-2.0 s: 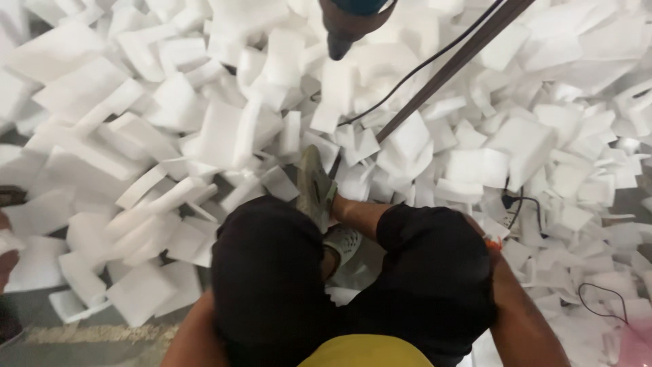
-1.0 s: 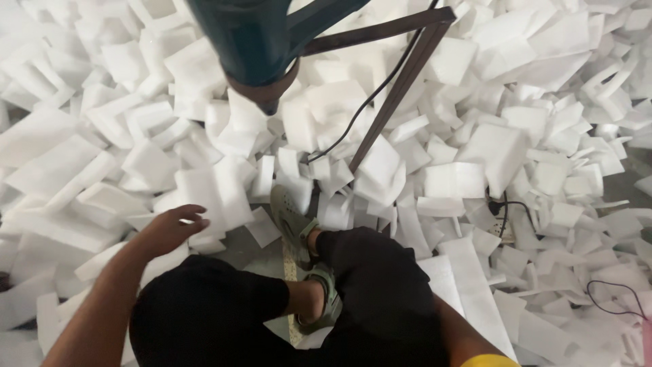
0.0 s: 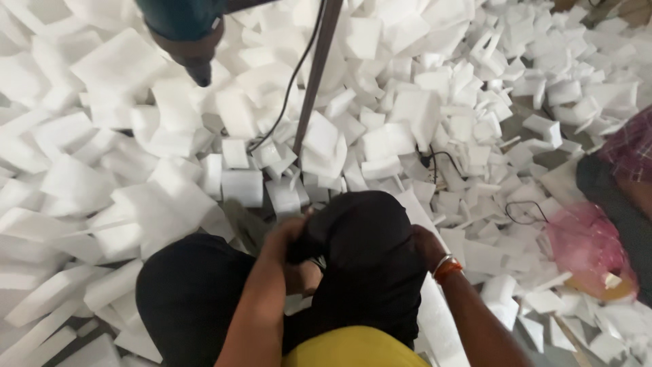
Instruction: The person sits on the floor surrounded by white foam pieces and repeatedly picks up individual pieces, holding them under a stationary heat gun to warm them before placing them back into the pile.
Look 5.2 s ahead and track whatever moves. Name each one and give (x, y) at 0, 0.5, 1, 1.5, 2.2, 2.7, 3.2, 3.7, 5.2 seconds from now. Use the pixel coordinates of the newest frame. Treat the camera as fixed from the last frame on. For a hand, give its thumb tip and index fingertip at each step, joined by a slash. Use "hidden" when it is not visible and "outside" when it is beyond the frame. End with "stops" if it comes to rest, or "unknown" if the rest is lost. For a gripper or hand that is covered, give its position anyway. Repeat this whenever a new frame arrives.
L-shaped white foam piece: (386, 149) (386, 149) (386, 149) (401, 156) (387, 156) (379, 160) (376, 167) (371, 157) (441, 158)
left hand: (313, 208)/(305, 218) (309, 221)/(303, 236) (304, 247)/(296, 236) (307, 245)/(298, 230) (303, 216)/(294, 226) (304, 208)/(298, 223) (308, 212)/(305, 221) (321, 214)/(317, 228) (319, 216)/(311, 224)
right hand: (405, 234)/(399, 228) (396, 190)/(394, 186) (384, 148)/(393, 123) (406, 163)/(421, 158) (406, 155)/(397, 146) (391, 170)/(385, 157) (403, 172)/(390, 162) (398, 163)/(384, 157) (462, 168)/(452, 165)

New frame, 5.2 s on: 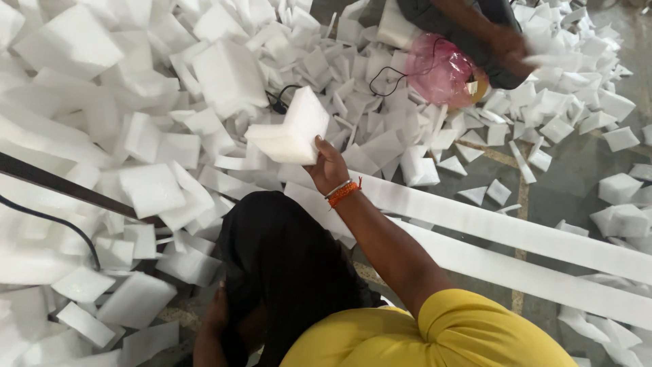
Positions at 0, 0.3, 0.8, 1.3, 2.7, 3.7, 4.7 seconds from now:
L-shaped white foam piece: (291, 133) (295, 137) (366, 144) (196, 233) (179, 360) (158, 363) outside
left hand: (223, 273)/(224, 277) (221, 274)/(228, 278) (226, 279)/(223, 281) (198, 322)/(188, 313) outside/(175, 360) outside outside
right hand: (317, 135)/(306, 131) (307, 147)/(304, 145) (360, 142)/(360, 148) (220, 238)/(215, 206) (208, 362)/(183, 325) outside/(160, 325) (156, 366)/(140, 324)

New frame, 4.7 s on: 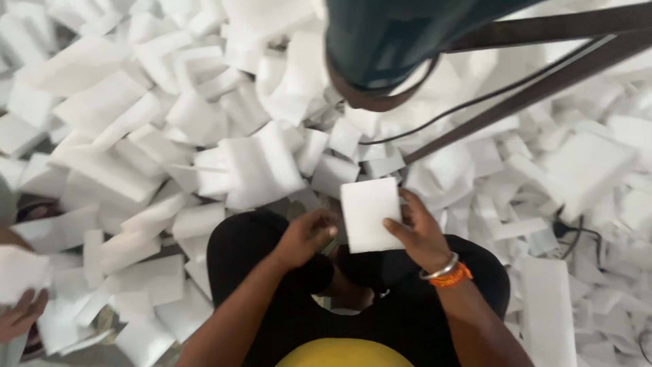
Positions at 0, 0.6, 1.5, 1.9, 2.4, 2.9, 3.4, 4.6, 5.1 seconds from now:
L-shaped white foam piece: (371, 214) (379, 203) (405, 193) (372, 195) (426, 174) (396, 185) (371, 191) (364, 192) (360, 189)
large folded white foam piece: (260, 168) (264, 164) (354, 244) (364, 266) (299, 175) (302, 184) stops
small flat white foam square: hidden hidden hidden hidden hidden hidden hidden (167, 180) (320, 203)
left hand: (333, 232)/(330, 215) (247, 172)/(221, 155) (329, 244)/(323, 220) (338, 299)/(339, 279) (266, 203)/(245, 184) (208, 230)/(197, 222) (218, 249)/(210, 243) (177, 195)/(148, 187) (325, 203)/(307, 187)
right hand: (384, 221)/(396, 190) (390, 211)/(401, 183) (390, 210)/(405, 183) (375, 204)/(398, 175) (430, 192)/(452, 171) (409, 198)/(430, 175) (383, 200)/(397, 177) (374, 197)/(385, 171) (373, 201)/(393, 172)

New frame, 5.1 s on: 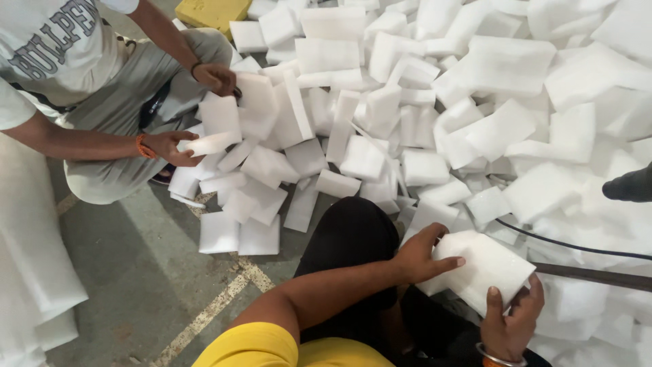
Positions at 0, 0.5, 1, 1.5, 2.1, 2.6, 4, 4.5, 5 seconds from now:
L-shaped white foam piece: (491, 271) (495, 280) (493, 290) (474, 289) (475, 287) (489, 297) (492, 304) (502, 289) (534, 278)
small flat white foam square: (448, 255) (447, 266) (443, 273) (445, 254) (449, 250) (454, 266) (462, 276) (466, 259) (494, 245)
left hand: (457, 259)/(444, 233) (449, 257)/(454, 228) (447, 286)/(448, 232) (451, 271)/(450, 223) (455, 272)/(454, 223) (466, 257)/(465, 227) (466, 253)/(471, 234) (458, 303)/(472, 223) (508, 237)/(503, 205)
right hand: (498, 291)/(538, 281) (502, 296)/(530, 281) (488, 299)/(528, 283) (480, 301)/(520, 282) (480, 300)/(522, 283) (497, 299)/(532, 284) (498, 299)/(534, 294) (551, 308)/(538, 279) (570, 275)/(568, 260)

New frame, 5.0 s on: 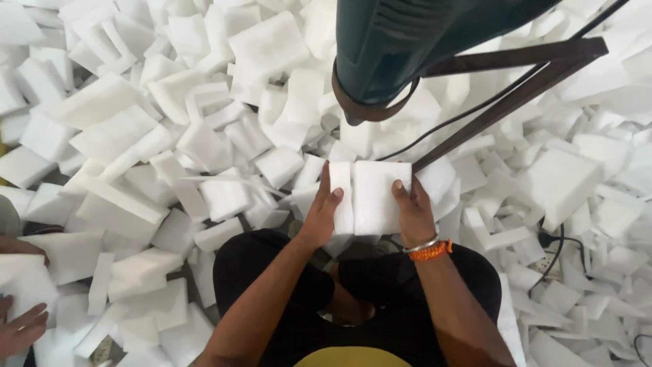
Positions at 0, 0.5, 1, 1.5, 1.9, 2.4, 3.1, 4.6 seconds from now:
L-shaped white foam piece: (382, 198) (377, 142) (367, 189) (364, 218) (365, 213) (369, 206) (374, 178) (355, 202)
small flat white foam square: (341, 198) (336, 140) (334, 190) (331, 224) (333, 218) (339, 211) (341, 179) (349, 238)
left hand: (341, 188)/(328, 163) (326, 116)/(317, 90) (329, 177)/(317, 153) (351, 258)/(311, 194) (343, 255)/(316, 193) (347, 251)/(321, 190) (338, 164)/(345, 164) (325, 220)/(314, 204)
right hand: (395, 180)/(392, 168) (402, 116)/(396, 100) (373, 174)/(381, 156) (381, 228)/(393, 192) (388, 234)/(396, 200) (397, 217)/(398, 196) (379, 155)/(388, 138) (370, 220)/(380, 199)

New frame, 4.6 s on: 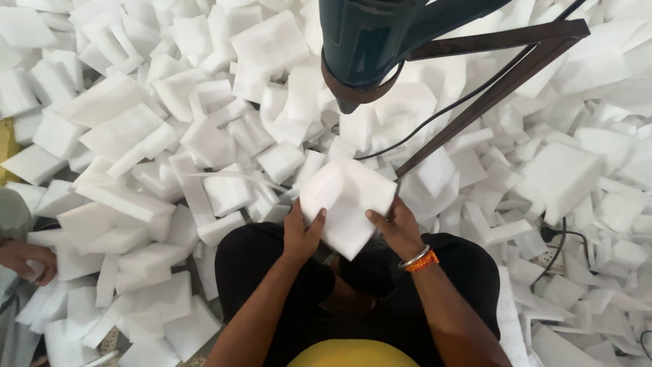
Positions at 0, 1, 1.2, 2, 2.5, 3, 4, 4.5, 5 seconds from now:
L-shaped white foam piece: (351, 194) (349, 125) (345, 116) (335, 142) (339, 179) (345, 192) (339, 236) (300, 210) (333, 208)
small flat white foam square: (346, 229) (337, 163) (340, 147) (336, 180) (341, 218) (346, 225) (314, 211) (328, 232) (339, 249)
left hand: (322, 211)/(312, 196) (302, 129)/(293, 113) (299, 118)/(292, 107) (297, 166)/(286, 153) (312, 210)/(297, 187) (314, 220)/(302, 193) (315, 240)/(307, 225) (296, 226)/(298, 219) (312, 249)/(293, 227)
right hand: (366, 211)/(377, 191) (367, 135)/(371, 128) (367, 126)/(370, 121) (362, 150)/(358, 146) (364, 191)/(366, 173) (390, 211)/(390, 183) (373, 241)/(387, 222) (347, 273)/(366, 236) (353, 234)/(357, 208)

